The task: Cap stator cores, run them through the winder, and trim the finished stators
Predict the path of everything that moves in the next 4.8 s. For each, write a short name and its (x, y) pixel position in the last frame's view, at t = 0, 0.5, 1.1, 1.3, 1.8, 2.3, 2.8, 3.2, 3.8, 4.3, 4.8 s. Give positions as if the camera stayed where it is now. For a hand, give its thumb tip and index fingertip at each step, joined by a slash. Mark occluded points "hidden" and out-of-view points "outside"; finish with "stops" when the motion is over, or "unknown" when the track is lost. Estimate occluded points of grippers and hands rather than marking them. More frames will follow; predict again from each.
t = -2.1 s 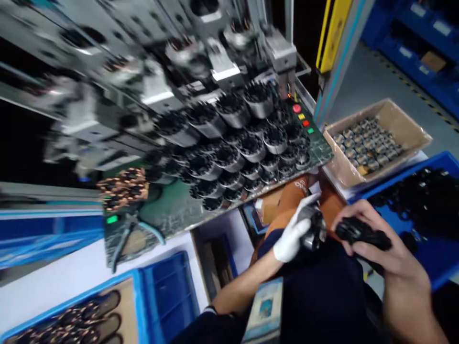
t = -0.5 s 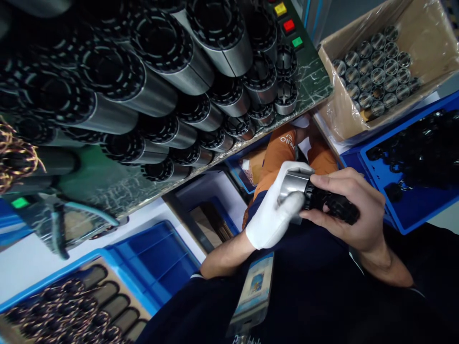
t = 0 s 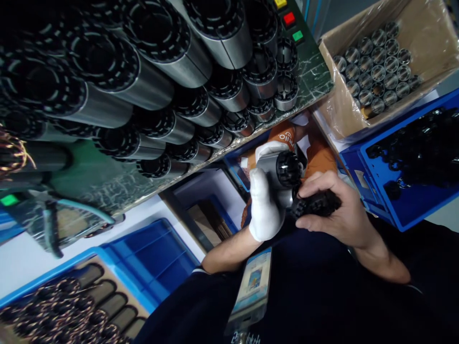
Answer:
steel stator core: (280, 169) (279, 165) (284, 167) (278, 166) (270, 176) (290, 177) (294, 184) (293, 181) (292, 175) (298, 163) (294, 162)
steel stator core: (286, 200) (285, 198) (287, 198) (284, 196) (306, 219) (295, 202) (298, 210) (301, 208) (301, 203) (304, 192) (299, 192)
bunch of black plastic end caps: (317, 204) (320, 204) (322, 207) (320, 205) (346, 207) (320, 188) (308, 187) (313, 183) hidden hidden hidden
black plastic end cap: hidden hidden hidden hidden hidden hidden hidden hidden (379, 154) (358, 187) (312, 192)
left hand: (248, 155)/(283, 150) (248, 149)/(288, 148) (255, 151)/(292, 151) (255, 153)/(286, 152) (243, 170)/(282, 155) (275, 154)/(298, 169) (279, 171)/(298, 168) (297, 181)/(298, 169) (310, 176)/(300, 166) (292, 146)/(304, 152) (283, 146)/(298, 153)
right hand: (291, 225)/(300, 197) (297, 212)/(298, 188) (296, 214)/(293, 198) (292, 211)/(299, 201) (301, 232)/(326, 218) (311, 189)/(320, 176) (312, 181)/(303, 186) (309, 181)/(301, 184) (372, 152)/(376, 149) (359, 183)/(376, 185) (314, 199)/(307, 180)

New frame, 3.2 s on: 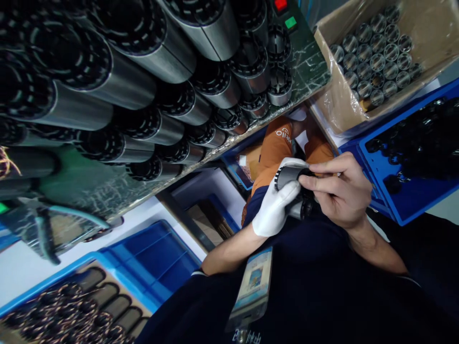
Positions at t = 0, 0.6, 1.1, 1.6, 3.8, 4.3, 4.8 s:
steel stator core: (290, 180) (289, 173) (294, 161) (290, 160) (94, 151) (81, 137) hidden
steel stator core: (299, 207) (299, 203) (302, 192) (296, 191) (108, 174) (87, 161) hidden
black plastic end cap: hidden (379, 149) (358, 184) (310, 191) hidden hidden hidden
left hand: (293, 180)/(296, 167) (307, 174)/(297, 164) (287, 144)/(301, 149) (278, 144)/(295, 151) (110, 165)/(80, 152) (96, 149)/(61, 134) (297, 114)/(296, 91)
right hand: (307, 179)/(298, 183) (371, 146)/(375, 143) (359, 180)/(375, 181) (312, 198)/(304, 179) unknown

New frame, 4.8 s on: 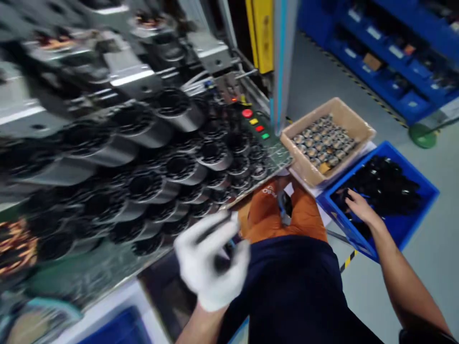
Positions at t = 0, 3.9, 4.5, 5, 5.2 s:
steel stator core: hidden (274, 231) (283, 227) (277, 223) (272, 228)
steel stator core: hidden (285, 257) (287, 256) (292, 247) (298, 262)
bunch of black plastic end caps: (343, 198) (324, 266) (317, 277) (318, 265) (331, 269)
left hand: (275, 181)/(273, 167) (255, 230)/(281, 215) (266, 212)/(286, 210) (270, 223)/(280, 212) (271, 239)/(270, 213)
right hand: (336, 197)/(337, 194) (301, 267)/(308, 255) (293, 272)/(288, 262) (296, 265)/(305, 240) (300, 292)/(297, 247)

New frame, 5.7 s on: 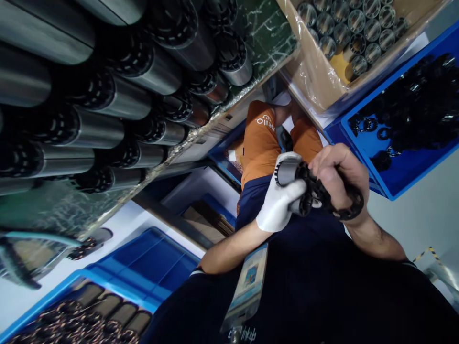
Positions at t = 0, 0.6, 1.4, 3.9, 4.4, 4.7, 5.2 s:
steel stator core: (290, 173) (287, 173) (288, 159) (57, 176) (47, 179) hidden hidden
steel stator core: (300, 204) (298, 205) (292, 183) (10, 196) (4, 209) hidden hidden
bunch of black plastic end caps: (336, 196) (330, 198) (325, 170) hidden hidden hidden hidden
left hand: (305, 174)/(298, 160) (301, 175)/(296, 161) (295, 148)/(295, 153) (95, 174)/(23, 159) (71, 201)/outside outside (354, 54)/(357, 35)
right hand: (316, 174)/(317, 180) (304, 189)/(298, 164) (323, 183)/(320, 164) unknown

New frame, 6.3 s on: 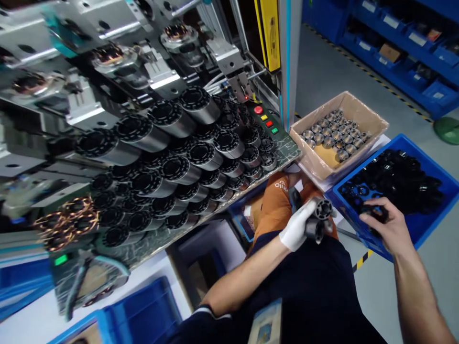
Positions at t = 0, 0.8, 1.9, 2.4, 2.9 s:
pair of steel stator cores: (318, 219) (292, 241) hidden hidden (301, 223)
bunch of black plastic end caps: (374, 214) (312, 236) (304, 229) (313, 219) (342, 226)
left hand: (316, 200)/(329, 205) (281, 217)/(305, 215) unknown
right hand: (357, 215)/(366, 207) (291, 252)/(296, 222) (291, 237)/(286, 230) (297, 217)/(297, 211) (325, 229)/(318, 214)

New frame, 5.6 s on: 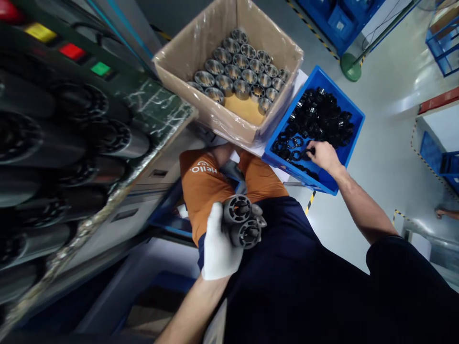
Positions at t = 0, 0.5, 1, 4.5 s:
bunch of black plastic end caps: (311, 151) (271, 208) (261, 217) hidden
left hand: (220, 199)/(242, 200) (199, 211)/(231, 190) (207, 225)/(232, 202) (124, 291)/(71, 277)
right hand: (307, 153)/(304, 151) (251, 214)/(242, 214) (239, 231)/(222, 211) (288, 162)/(292, 156)

